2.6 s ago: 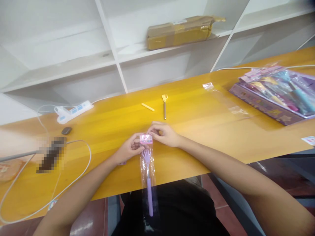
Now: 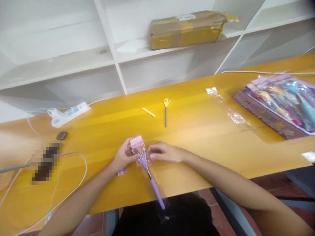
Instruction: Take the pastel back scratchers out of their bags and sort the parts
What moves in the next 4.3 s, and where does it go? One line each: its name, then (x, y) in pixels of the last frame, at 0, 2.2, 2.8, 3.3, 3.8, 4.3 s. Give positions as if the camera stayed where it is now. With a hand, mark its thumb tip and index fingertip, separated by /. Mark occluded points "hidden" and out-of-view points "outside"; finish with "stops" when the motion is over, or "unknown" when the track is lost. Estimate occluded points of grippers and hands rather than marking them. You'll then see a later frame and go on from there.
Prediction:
yellow scratcher claw with metal shaft: (166, 113) (166, 113) (166, 113) (166, 113) (166, 109) (151, 108)
yellow scratcher handle: (149, 112) (149, 112) (149, 112) (149, 112) (149, 112) (141, 115)
long clear plastic bag: (226, 107) (226, 107) (231, 96) (222, 105) stops
left hand: (141, 156)/(138, 141) (123, 158)/(122, 163) (110, 167)/(110, 171) (108, 163)/(109, 164) (135, 153)/(131, 141) (137, 139)/(146, 130)

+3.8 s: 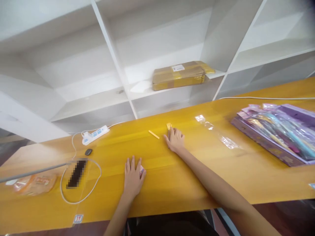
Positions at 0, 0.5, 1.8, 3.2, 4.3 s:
yellow scratcher claw with metal shaft: (170, 132) (158, 131) (159, 146) (177, 148) (177, 151)
yellow scratcher handle: (154, 134) (149, 137) (153, 151) (158, 166) (159, 168)
pink label card: (142, 170) hidden hidden (139, 160) (139, 160)
left hand: (144, 170)/(141, 159) (146, 158)/(153, 150) (149, 150)/(153, 149) (160, 164)/(162, 165) (160, 166)/(162, 166)
right hand: (165, 134)/(171, 127) (152, 138)/(151, 135) (169, 155)/(166, 155) (165, 153)/(164, 159) (163, 158)/(163, 165)

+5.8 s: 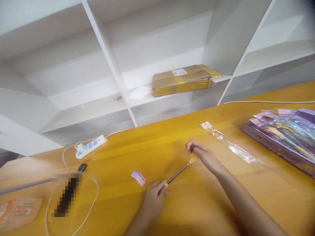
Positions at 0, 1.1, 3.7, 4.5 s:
yellow scratcher claw with metal shaft: (183, 169) (171, 175) (160, 156) (167, 156)
yellow scratcher handle: (164, 187) (161, 187) hidden (160, 171)
long clear plastic bag: (229, 144) (229, 144) (149, 149) (153, 149)
right hand: (192, 152)/(190, 151) (176, 163)/(171, 167) (162, 163)/(164, 166) (163, 162)/(162, 166)

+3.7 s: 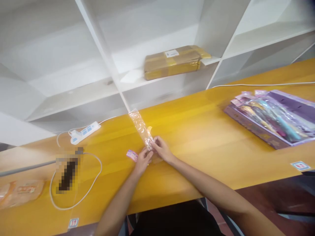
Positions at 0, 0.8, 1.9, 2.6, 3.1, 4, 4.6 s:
yellow scratcher claw with metal shaft: (151, 135) (157, 136) (146, 149) (146, 147) (136, 145) (129, 143) (130, 134)
yellow scratcher handle: hidden (151, 148) hidden hidden (149, 148) (144, 151) (143, 148)
long clear plastic bag: (141, 130) (145, 128) (117, 132) (120, 134) (117, 136) (123, 137) (132, 136)
right hand: (153, 140)/(155, 144) (154, 140)/(153, 144) (150, 150)/(150, 154) (152, 150)/(150, 145) (152, 149)/(156, 154) (151, 156)/(152, 157) (150, 156)/(149, 150)

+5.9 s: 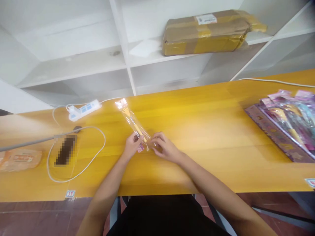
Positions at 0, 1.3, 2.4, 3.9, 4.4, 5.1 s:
yellow scratcher claw with metal shaft: (131, 119) (140, 120) (140, 120) (149, 123) (133, 137) (123, 136)
yellow scratcher handle: (143, 137) (148, 139) (149, 138) (153, 143) (144, 158) (130, 158)
long clear plastic bag: (134, 123) (141, 123) (141, 123) (151, 130) (136, 142) (126, 145)
pink label card: (140, 148) hidden hidden (143, 140) (143, 140) (136, 141)
purple label card: (131, 139) (131, 139) (131, 139) (139, 138) (137, 140) hidden
left hand: (145, 136)/(143, 136) (152, 145)/(152, 140) (152, 145)/(154, 139) (140, 141)/(141, 135) (136, 132)/(135, 134) (127, 131)/(128, 133)
right hand: (153, 149)/(149, 143) (153, 142)/(153, 139) (154, 139)/(154, 146) (151, 142)/(156, 145) (149, 145)/(149, 149) (141, 144)/(136, 138)

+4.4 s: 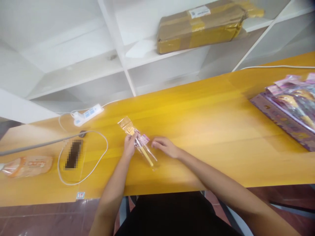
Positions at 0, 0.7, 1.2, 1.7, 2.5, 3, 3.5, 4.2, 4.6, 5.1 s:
yellow scratcher claw with metal shaft: (135, 138) (125, 137) (131, 137) (143, 141) (142, 141) (144, 142) (147, 149) (151, 154) (151, 157) (148, 160)
yellow scratcher handle: (147, 157) (134, 158) (137, 159) (147, 163) (147, 163) (146, 164) (146, 173) (149, 179) (150, 184) (149, 186)
long clear plastic bag: (138, 142) (128, 145) (134, 146) (145, 151) (145, 152) (146, 152) (146, 158) (149, 163) (149, 167) (146, 171)
pink label card: (145, 139) (140, 140) (147, 135) (150, 135) (148, 134) (153, 130) (153, 131) (152, 132) (154, 131) (157, 127)
left hand: (138, 132)/(137, 135) (129, 132)/(130, 134) (135, 134)/(137, 134) (147, 137)/(146, 137) (146, 136)/(146, 138) (142, 133)/(145, 141) (145, 134)/(146, 132) (150, 140)/(151, 137) (151, 138)/(149, 133) (146, 134)/(144, 136)
right hand: (151, 144)/(152, 148) (144, 143)/(138, 138) (145, 140)/(144, 138) (149, 136)/(148, 136) (152, 134)/(147, 133) (156, 131)/(153, 132) (155, 133)/(151, 130) (156, 133)/(154, 134) (155, 132)/(154, 133) (159, 128)/(160, 130)

